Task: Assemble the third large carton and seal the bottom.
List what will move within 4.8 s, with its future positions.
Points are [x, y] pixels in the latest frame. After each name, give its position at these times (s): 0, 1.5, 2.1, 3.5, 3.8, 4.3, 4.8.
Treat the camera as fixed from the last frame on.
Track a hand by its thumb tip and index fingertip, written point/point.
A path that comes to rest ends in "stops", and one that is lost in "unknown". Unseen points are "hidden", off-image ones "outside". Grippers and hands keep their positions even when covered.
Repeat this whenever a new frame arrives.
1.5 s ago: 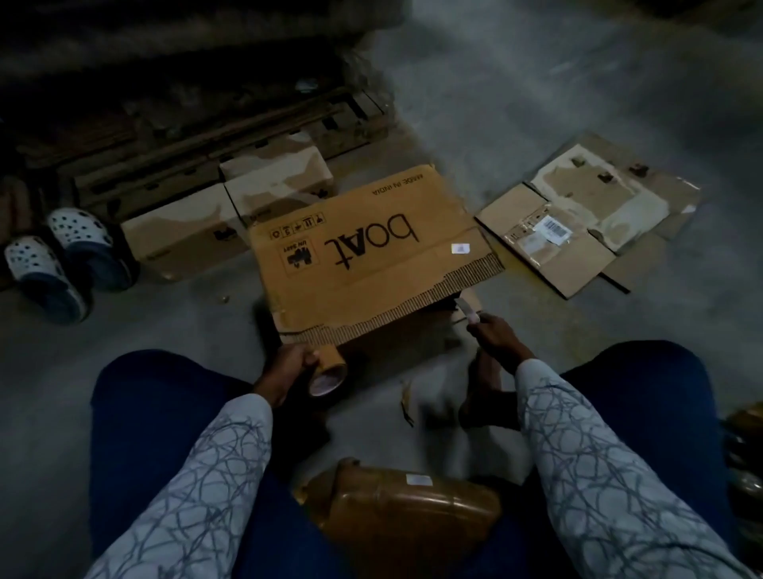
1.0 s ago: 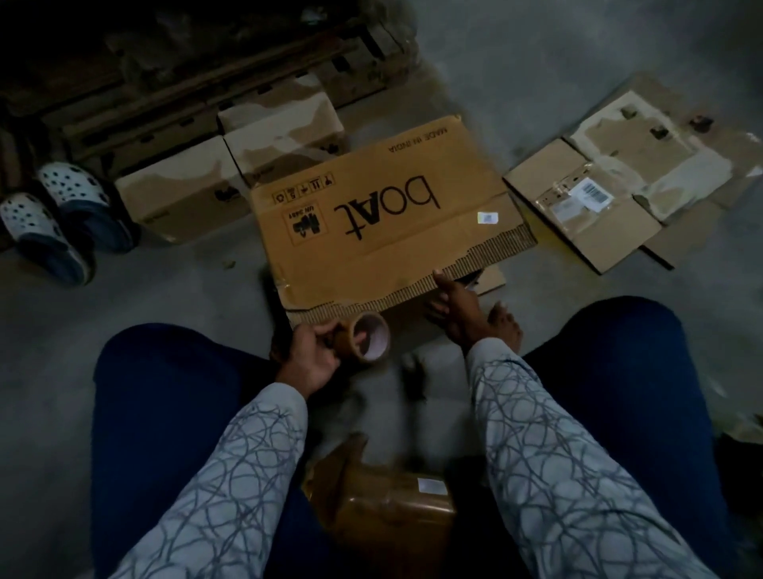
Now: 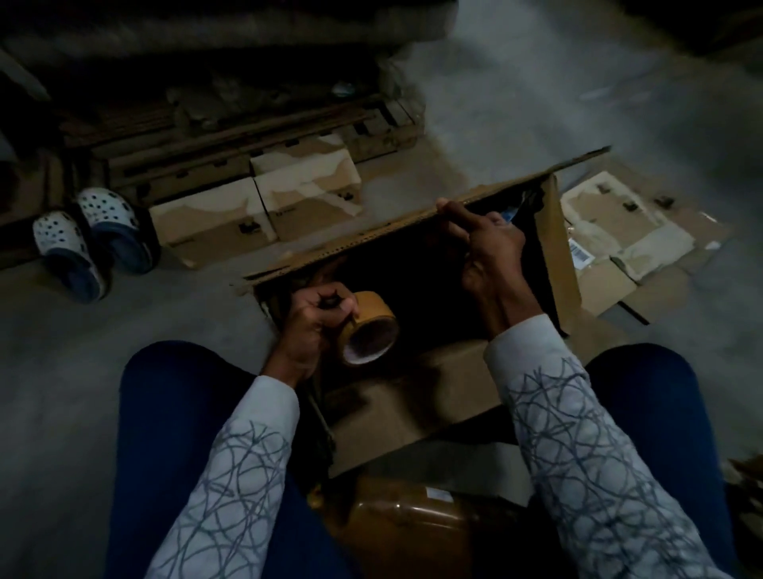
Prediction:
large brown boAt carton: [423, 298] [428, 265] [422, 251] [422, 259] [423, 258] [414, 269] [419, 266]
roll of brown packing tape: [367, 330] [355, 355] [356, 322] [347, 288] hidden hidden hidden
blue-handled cutter blade: [505, 216] [445, 287] [419, 290] [416, 294] [439, 290] [520, 272] [485, 285]
left hand: [355, 306]/[357, 314] [377, 344]/[372, 345] [385, 303]/[356, 302] [370, 261]/[357, 268] [380, 331]/[369, 336] [383, 318]/[380, 316] [352, 327]/[340, 334]
right hand: [438, 206]/[480, 218] [403, 315]/[428, 291] [396, 303]/[426, 281] [403, 317]/[419, 286] [420, 310]/[443, 296] [467, 274]/[509, 286] [438, 279]/[484, 294]

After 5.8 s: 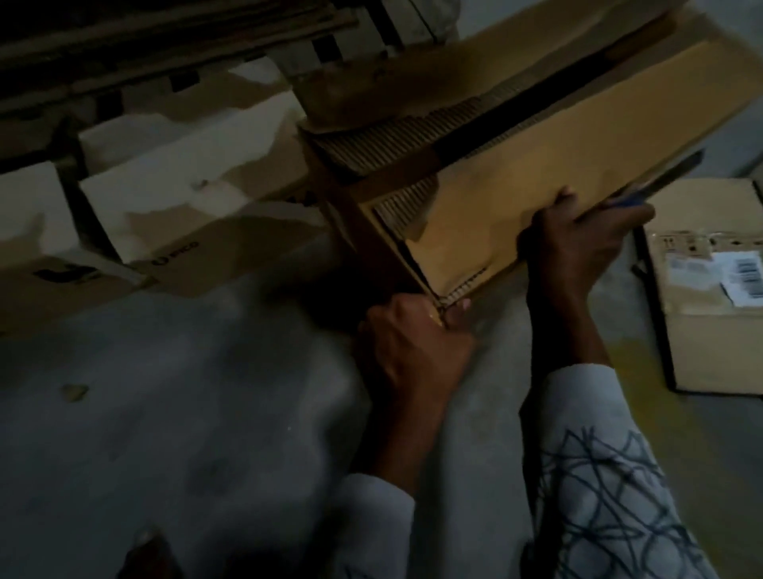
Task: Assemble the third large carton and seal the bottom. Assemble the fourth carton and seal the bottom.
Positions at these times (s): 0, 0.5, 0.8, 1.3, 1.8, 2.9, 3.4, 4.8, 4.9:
large brown boAt carton: [513, 149] [507, 105] [456, 90] [446, 101] stops
roll of brown packing tape: [439, 318] [418, 271] [366, 255] [350, 238] [553, 338] [645, 455] hidden hidden hidden
blue-handled cutter blade: [653, 183] [554, 193] [504, 199] [434, 206] [652, 312] hidden hidden hidden hidden
small pale carton with barcode label: [709, 286] [709, 286] [709, 286] [709, 286] [709, 286] outside hidden hidden hidden
left hand: [463, 297]/[422, 326] [442, 198]/[410, 234] [359, 187]/[363, 207] [375, 209]/[366, 218] [563, 357]/[557, 306] [689, 462]/[663, 456] unknown

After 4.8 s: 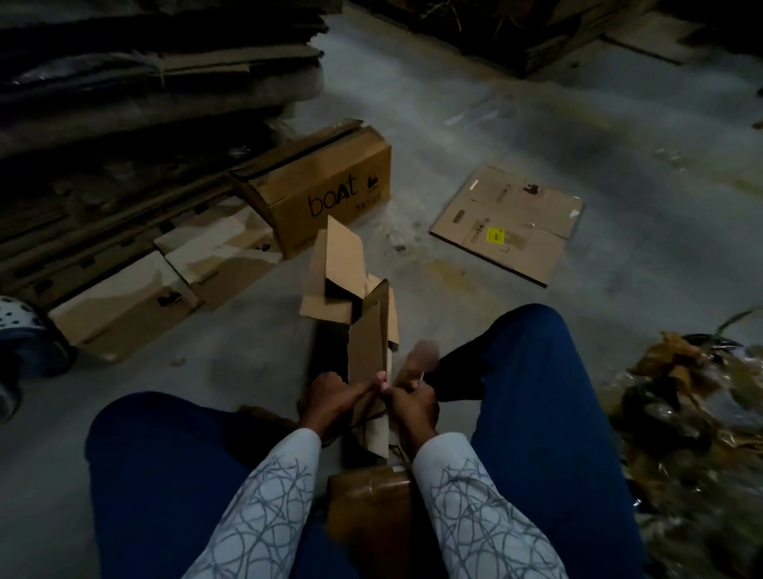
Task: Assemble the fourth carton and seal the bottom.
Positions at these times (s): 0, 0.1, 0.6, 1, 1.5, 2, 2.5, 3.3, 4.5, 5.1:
roll of brown packing tape: hidden hidden hidden hidden hidden hidden [242, 422] [273, 405] [269, 416] [306, 445]
blue-handled cutter blade: [421, 380] [419, 380] [416, 387] [414, 377] [411, 364] [390, 354] [371, 315] [368, 347] [383, 341] [433, 323]
small pale carton with barcode label: [355, 316] [355, 316] [351, 324] [353, 322] [328, 319] [346, 338] [321, 340] [337, 325] [338, 331] [336, 334]
left hand: [387, 368]/[353, 388] [387, 372]/[353, 391] [353, 384]/[332, 393] [328, 374]/[321, 383] [275, 360]/[269, 364] [289, 370]/[290, 379] [269, 368]/[278, 381] [332, 404]/[302, 376] [335, 397]/[293, 385] [309, 402]/[310, 412]
right hand: [379, 382]/[395, 388] [379, 388]/[393, 391] [381, 394]/[391, 403] [381, 380]/[413, 365] [379, 369]/[389, 363] [383, 400]/[398, 380] [373, 359]/[388, 342] [375, 366]/[379, 342] [385, 368]/[401, 357] [422, 357]/[436, 345]

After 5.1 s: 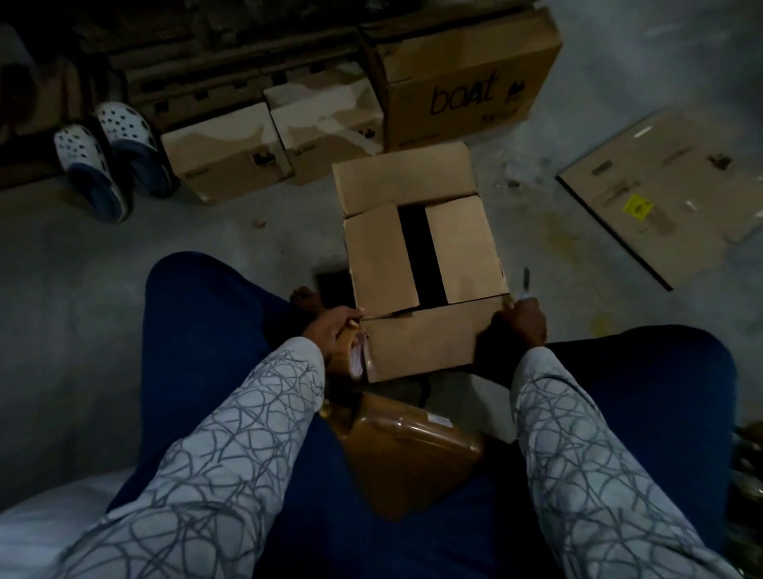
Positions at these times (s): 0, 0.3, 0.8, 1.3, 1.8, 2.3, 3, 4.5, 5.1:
roll of brown packing tape: [351, 352] [341, 316] [315, 306] [350, 289] [359, 279] [373, 290] [392, 305] [370, 282] [402, 304]
blue-handled cutter blade: [526, 285] [528, 293] [501, 319] [497, 295] [493, 272] [441, 285] [499, 254] [442, 265] [417, 262]
small pale carton with barcode label: [421, 260] [435, 244] [436, 239] [439, 228] [442, 226] [430, 229] [428, 224] [425, 244] [422, 247]
left hand: [366, 314]/[363, 324] [367, 294]/[363, 300] [343, 274]/[329, 282] [367, 253]/[352, 269] [379, 232]/[357, 263] [375, 260]/[348, 259] [422, 275]/[403, 266] [377, 270]/[372, 266] [398, 283]/[394, 277]
right hand: [497, 316]/[517, 309] [494, 323]/[515, 319] [492, 308]/[497, 305] [501, 265]/[499, 277] [452, 287]/[474, 292] [435, 313]/[459, 290] [470, 258]/[484, 258] [437, 284]/[462, 279] [410, 274]/[413, 280]

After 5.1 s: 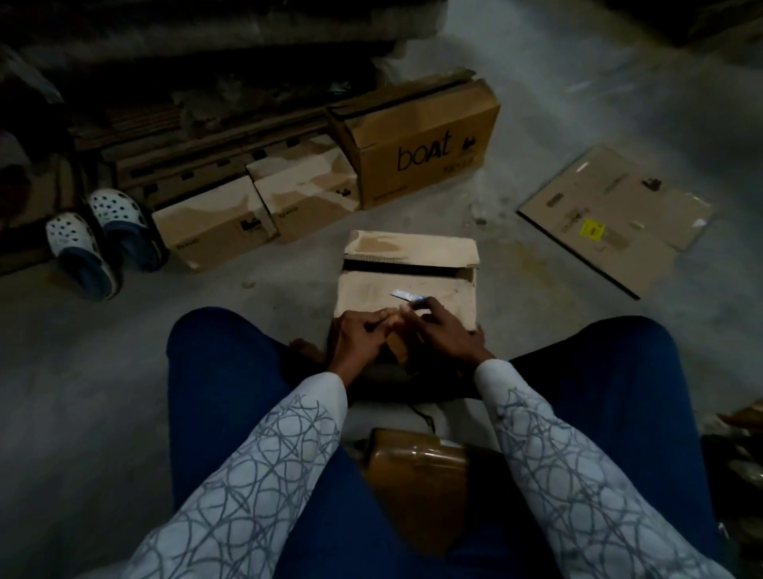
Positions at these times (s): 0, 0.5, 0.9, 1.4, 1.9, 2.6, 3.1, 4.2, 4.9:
roll of brown packing tape: [399, 338] [383, 331] [408, 333] [403, 341] [403, 341] [416, 322] [420, 273] [441, 273] [427, 273]
left hand: [393, 318]/[389, 313] [390, 315]/[389, 308] [404, 315]/[402, 317] [410, 331]/[406, 322] [393, 322]/[397, 322] [392, 306]/[394, 301] [379, 256]/[383, 254] [337, 248]/[335, 256] [330, 261]/[327, 271]
right hand: [403, 309]/[407, 314] [392, 312]/[392, 309] [414, 320]/[419, 315] [412, 327]/[416, 325] [392, 328]/[405, 314] [405, 318]/[412, 307] [400, 257]/[404, 251] [416, 254]/[430, 258] [409, 256]/[420, 256]

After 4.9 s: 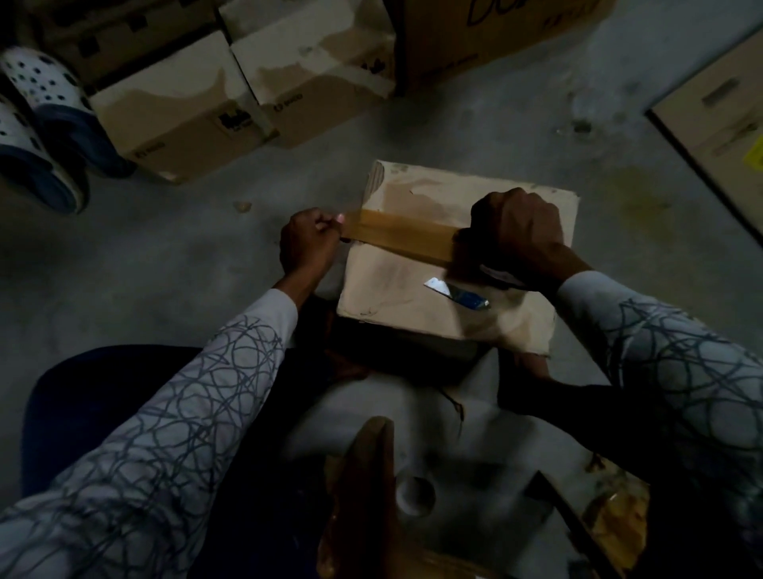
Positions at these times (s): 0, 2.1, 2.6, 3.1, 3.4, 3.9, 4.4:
roll of brown packing tape: [495, 260] hidden hidden [610, 306] [609, 306] [586, 299] [606, 306]
left hand: [341, 216]/[338, 228] [374, 222]/[370, 216] unknown

